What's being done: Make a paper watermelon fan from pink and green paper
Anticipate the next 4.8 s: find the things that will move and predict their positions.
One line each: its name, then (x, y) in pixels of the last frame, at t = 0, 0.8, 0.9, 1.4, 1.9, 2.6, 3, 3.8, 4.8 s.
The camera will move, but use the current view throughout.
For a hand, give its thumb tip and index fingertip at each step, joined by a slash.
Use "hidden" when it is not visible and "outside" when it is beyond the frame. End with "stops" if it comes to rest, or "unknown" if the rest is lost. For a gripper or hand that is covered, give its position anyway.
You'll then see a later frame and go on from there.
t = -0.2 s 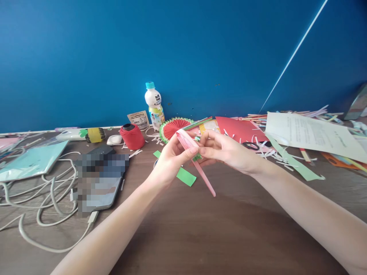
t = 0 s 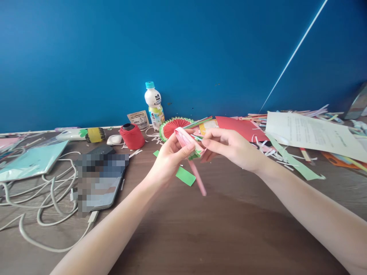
pink and green pleated paper fan: (189, 142) (189, 144) (189, 145) (193, 146) (193, 146) (195, 149) (189, 146) stops
left hand: (197, 143)/(196, 132) (202, 145)/(198, 135) (202, 145)/(198, 135) (204, 149)/(202, 136) (206, 149)/(203, 137) (208, 150)/(208, 140) (201, 145)/(199, 138) (202, 148)/(197, 140) (204, 148)/(197, 139)
right hand: (201, 141)/(204, 150) (199, 152)/(204, 155) (200, 152)/(205, 156) (201, 157)/(209, 156) (203, 158)/(204, 158) (208, 160)/(206, 160) (209, 154)/(206, 161) stops

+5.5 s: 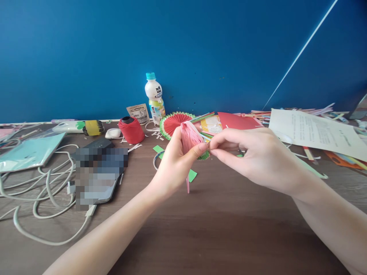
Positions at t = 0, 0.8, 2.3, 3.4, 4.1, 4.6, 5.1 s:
left hand: (208, 142)/(202, 133) (210, 142)/(202, 133) (211, 142)/(200, 141) (209, 144)/(202, 135) stops

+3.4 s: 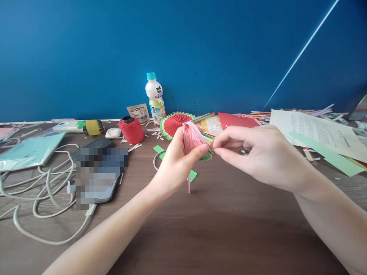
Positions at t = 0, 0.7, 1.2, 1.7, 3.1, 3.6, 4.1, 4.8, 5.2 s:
pink and green pleated paper fan: (196, 139) (196, 139) (195, 139) (196, 139) (203, 149) (202, 148) (174, 129) (178, 136) (181, 134)
pink paper handle stick: hidden hidden hidden hidden hidden hidden hidden (223, 132) (207, 109)
white tape backing strip: hidden hidden hidden hidden (222, 119) (230, 129) (230, 128) hidden hidden
left hand: (210, 143)/(203, 134) (211, 144)/(204, 133) (211, 144)/(204, 134) (212, 143)/(205, 132) (209, 156)/(217, 133) (210, 154)/(217, 132) (182, 128)/(183, 113) (188, 138)/(188, 123) (193, 140)/(193, 124)
right hand: (219, 149)/(217, 156) (217, 150)/(213, 156) (217, 150)/(212, 154) (221, 148)/(218, 155) (232, 124)/(230, 128) (238, 145)/(233, 148) unknown

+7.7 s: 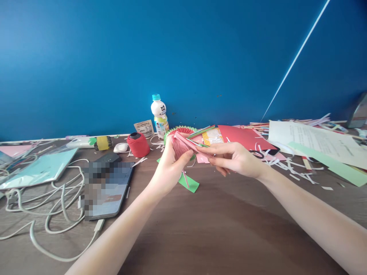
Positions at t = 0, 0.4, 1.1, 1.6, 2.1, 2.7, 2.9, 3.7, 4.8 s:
pink and green pleated paper fan: (182, 147) (180, 145) (179, 145) (178, 148) (179, 154) (179, 158) (178, 157) (192, 148) (230, 211)
pink paper handle stick: (196, 147) (194, 147) (191, 149) (188, 157) (187, 162) (185, 166) (185, 166) (214, 133) (206, 176)
left hand: (192, 149)/(190, 136) (191, 146)/(187, 134) (192, 147)/(187, 137) (184, 141)/(187, 147) (177, 139)/(189, 152) (174, 146)/(186, 158) (173, 143)/(185, 159) (171, 159)/(179, 154) (194, 174)/(202, 162)
right hand: (209, 160)/(194, 147) (205, 161)/(191, 146) (200, 166)/(189, 147) (196, 171)/(182, 155) (195, 179)/(185, 160) (193, 181)/(185, 166) (194, 179)/(185, 165) (225, 135)/(214, 136) (204, 169)/(195, 153)

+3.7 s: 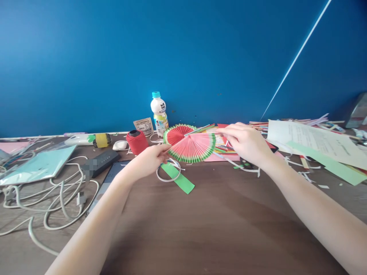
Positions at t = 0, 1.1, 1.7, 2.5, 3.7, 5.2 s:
pink and green pleated paper fan: (192, 146) (229, 207) (203, 142) (195, 120) (202, 127) (206, 128)
pink paper handle stick: (213, 131) (205, 173) (182, 152) (194, 156) (205, 166) (208, 166)
left hand: (170, 157)/(179, 152) (193, 171)/(202, 160) (177, 156)/(175, 158) (201, 157)/(200, 159) (209, 164)/(210, 169) (213, 168)/(211, 174)
right hand: (225, 133)/(213, 134) (203, 167)/(195, 150) (229, 130)/(223, 123) (202, 155)/(197, 156) (205, 146)/(198, 152) (209, 148)/(211, 152)

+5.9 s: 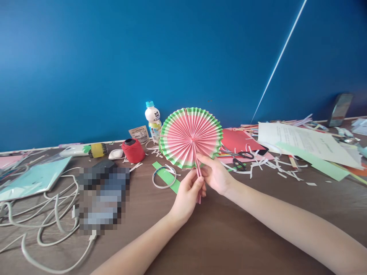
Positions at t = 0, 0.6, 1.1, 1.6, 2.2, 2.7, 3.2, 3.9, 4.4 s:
pink and green pleated paper fan: (192, 138) (193, 135) (194, 135) (202, 135) (201, 136) (195, 134) (154, 133) (174, 139) (175, 141)
pink paper handle stick: (199, 173) (195, 169) (193, 168) (193, 163) (194, 163) (189, 160) (176, 160) (196, 137) (194, 143)
left hand: (206, 175)/(205, 179) (198, 171)/(198, 179) (196, 170)/(197, 179) (195, 168)/(199, 170) (197, 168)/(201, 171) (192, 164)/(195, 168) (179, 156)/(181, 157) (188, 174)/(196, 168) (187, 174)/(196, 170)
right hand: (196, 155)/(196, 161) (196, 154)/(195, 161) (197, 157)/(195, 155) (216, 137)/(211, 128) (212, 137)/(209, 131) (208, 143)/(199, 136) (185, 179)/(191, 181) (207, 137)/(201, 137) (197, 151)/(198, 135)

